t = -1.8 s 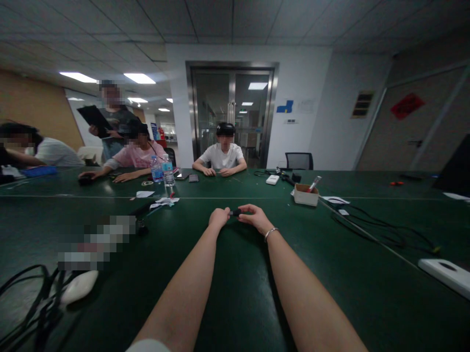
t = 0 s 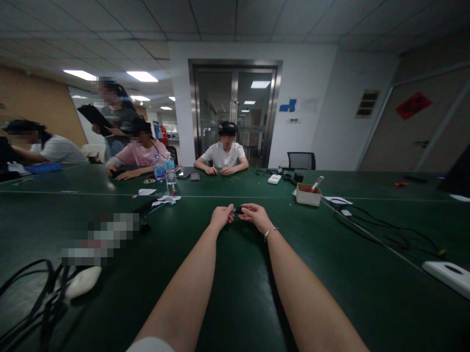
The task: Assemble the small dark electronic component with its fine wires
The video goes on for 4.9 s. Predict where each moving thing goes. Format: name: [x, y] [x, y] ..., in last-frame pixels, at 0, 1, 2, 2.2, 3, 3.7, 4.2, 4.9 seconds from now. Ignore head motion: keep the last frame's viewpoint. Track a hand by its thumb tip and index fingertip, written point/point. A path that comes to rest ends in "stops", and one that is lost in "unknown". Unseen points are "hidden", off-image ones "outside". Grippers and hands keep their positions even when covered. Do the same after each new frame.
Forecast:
left hand: [233, 203]/[234, 216] [237, 211]/[237, 210] [237, 210]/[236, 210] [238, 212]/[237, 209] [236, 211]/[235, 211] [234, 214]/[233, 210] stops

